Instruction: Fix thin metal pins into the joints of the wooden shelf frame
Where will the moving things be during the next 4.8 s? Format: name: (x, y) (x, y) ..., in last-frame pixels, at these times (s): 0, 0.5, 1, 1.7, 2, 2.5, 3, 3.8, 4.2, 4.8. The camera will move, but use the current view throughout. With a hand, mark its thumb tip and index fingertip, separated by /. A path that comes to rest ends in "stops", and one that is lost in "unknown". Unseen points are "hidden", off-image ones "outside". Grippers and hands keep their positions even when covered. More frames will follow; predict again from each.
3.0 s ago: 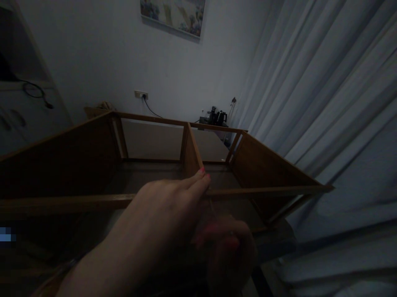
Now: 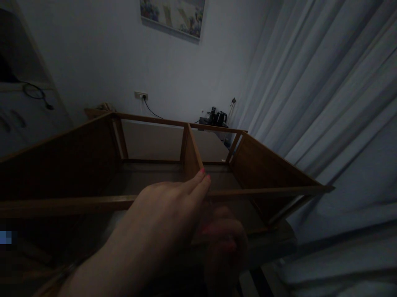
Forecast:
left hand: (188, 205)/(208, 180) (196, 201)/(211, 184) (195, 200)/(210, 179) (189, 202)/(209, 180) (190, 200)/(210, 179) (190, 204)/(208, 182) (189, 201)/(210, 180) (190, 203)/(210, 180) (191, 201)/(211, 179) (193, 201)/(210, 180)
right hand: (227, 245)/(203, 234) (225, 240)/(213, 235) (229, 238)/(230, 224) (226, 240)/(211, 245) (230, 239)/(213, 241) (221, 247)/(222, 225) (241, 240)/(215, 238) (221, 239)/(214, 227) (217, 243)/(214, 223) (227, 240)/(204, 226)

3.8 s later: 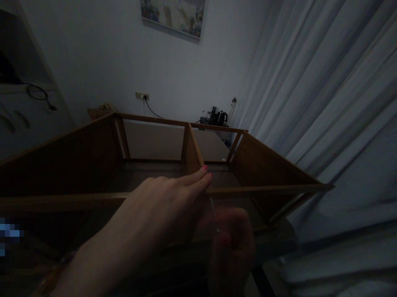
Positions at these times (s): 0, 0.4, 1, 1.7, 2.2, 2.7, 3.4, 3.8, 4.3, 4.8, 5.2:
thin metal hex key: (214, 213) (213, 206) (214, 207) (212, 204) (212, 206) (213, 204) (214, 206) (214, 208) stops
right hand: (222, 234)/(215, 222) (217, 238)/(215, 219) (228, 235)/(205, 221) (219, 233)/(202, 236) (216, 227)/(201, 231) (212, 233)/(215, 232) (212, 230)/(216, 235) (214, 238)/(211, 236) (216, 232)/(207, 229) (219, 235)/(219, 232) (223, 220)/(227, 254)

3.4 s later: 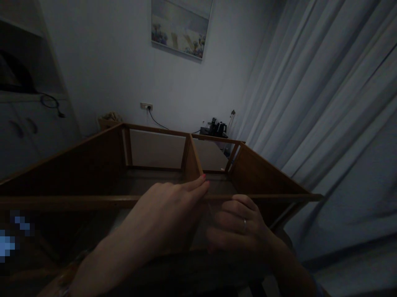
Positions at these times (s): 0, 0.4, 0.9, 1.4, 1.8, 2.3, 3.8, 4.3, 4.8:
right hand: (208, 232)/(212, 237) (209, 236)/(207, 237) (211, 233)/(204, 230) (214, 236)/(214, 232) (218, 223)/(222, 255) (215, 237)/(213, 227) (215, 231)/(205, 230) (222, 236)/(205, 229) (204, 248)/(210, 236)

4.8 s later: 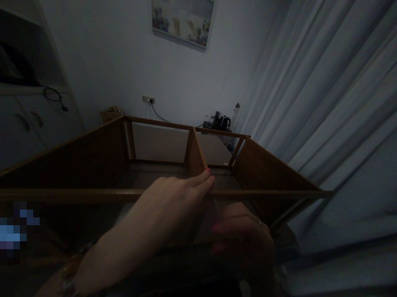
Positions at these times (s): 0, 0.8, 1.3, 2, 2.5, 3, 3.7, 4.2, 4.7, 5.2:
left hand: (199, 195)/(213, 182) (198, 195)/(214, 181) (199, 194)/(213, 182) (197, 196)/(214, 180) (196, 206)/(214, 181) (198, 199)/(214, 180) (207, 199)/(214, 180) stops
right hand: (211, 245)/(216, 233) (219, 241)/(199, 219) (219, 225)/(207, 210) (212, 243)/(202, 225) (206, 237)/(206, 219) (217, 224)/(210, 210) (222, 227)/(212, 225) (233, 226)/(222, 218) (227, 230)/(219, 214) (223, 230)/(219, 214)

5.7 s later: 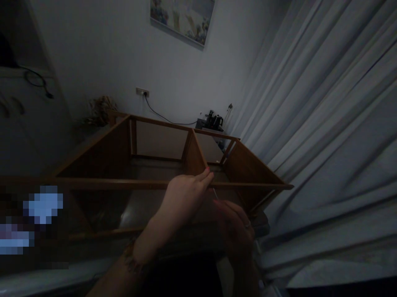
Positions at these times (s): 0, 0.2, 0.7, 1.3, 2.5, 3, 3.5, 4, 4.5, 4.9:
right hand: (220, 212)/(215, 204) (215, 210)/(213, 206) (227, 200)/(226, 195) (220, 201)/(215, 225) (226, 205)/(219, 198) (223, 203)/(225, 193) (214, 212)/(212, 203) (226, 199)/(224, 192) (229, 202)/(227, 195) (224, 208)/(213, 195)

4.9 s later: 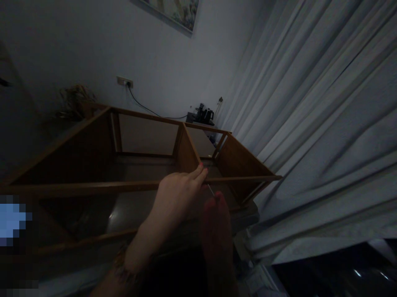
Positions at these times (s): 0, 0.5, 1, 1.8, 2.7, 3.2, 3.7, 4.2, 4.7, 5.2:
right hand: (219, 204)/(208, 191) (211, 201)/(202, 189) (212, 201)/(209, 193) (217, 202)/(200, 204) (215, 200)/(213, 198) (213, 196)/(189, 214) (210, 207)/(208, 206) (221, 198)/(216, 192) (217, 199)/(220, 204) (213, 195)/(201, 233)

